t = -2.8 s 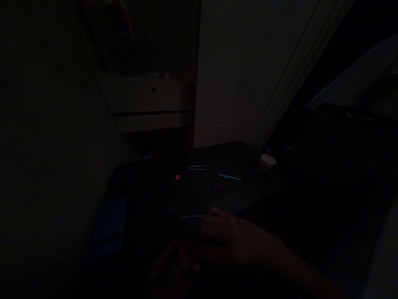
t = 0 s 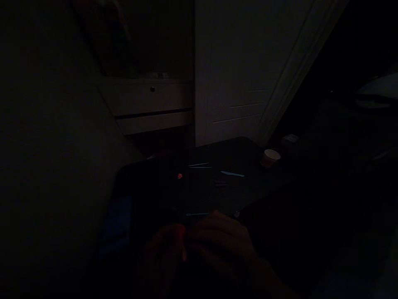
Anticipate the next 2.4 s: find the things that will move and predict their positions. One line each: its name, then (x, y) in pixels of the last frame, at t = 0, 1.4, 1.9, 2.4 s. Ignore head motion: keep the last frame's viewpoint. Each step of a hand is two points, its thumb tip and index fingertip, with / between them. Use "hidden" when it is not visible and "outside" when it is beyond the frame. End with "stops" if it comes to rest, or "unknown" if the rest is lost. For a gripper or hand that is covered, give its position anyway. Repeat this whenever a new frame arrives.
orange and dark purple toy: (180, 239) (183, 240) (183, 244) (182, 247)
right hand: (195, 248)/(186, 241) (196, 249)/(184, 241) (199, 254)/(182, 251) (198, 256)/(182, 255)

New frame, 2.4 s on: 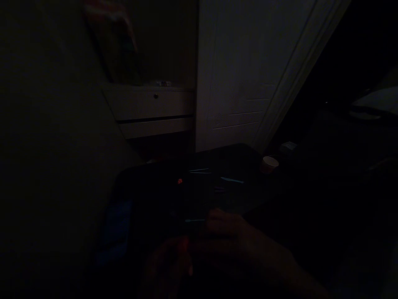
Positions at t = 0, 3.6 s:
orange and dark purple toy: (183, 251) (175, 234)
right hand: (199, 260)/(183, 258) (193, 242)/(198, 223)

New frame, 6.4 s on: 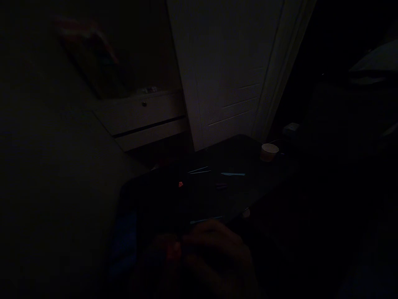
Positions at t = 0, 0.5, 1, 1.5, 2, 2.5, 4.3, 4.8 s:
orange and dark purple toy: (173, 251) (175, 259) (174, 249) (174, 247) (174, 247) (174, 249) (172, 249) (177, 248)
right hand: (181, 259)/(180, 242) (180, 270)/(179, 253) (184, 260)/(182, 244) (190, 257)/(180, 248) (189, 256)/(179, 247) (181, 261)/(181, 245) (186, 268)/(177, 250) (184, 271)/(193, 219)

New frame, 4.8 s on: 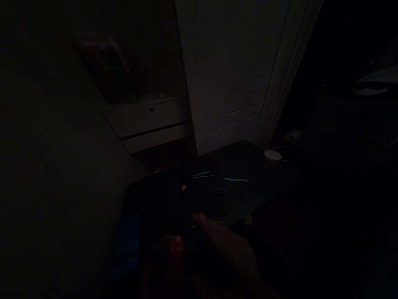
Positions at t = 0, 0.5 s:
right hand: (190, 270)/(200, 220) (188, 266)/(186, 239)

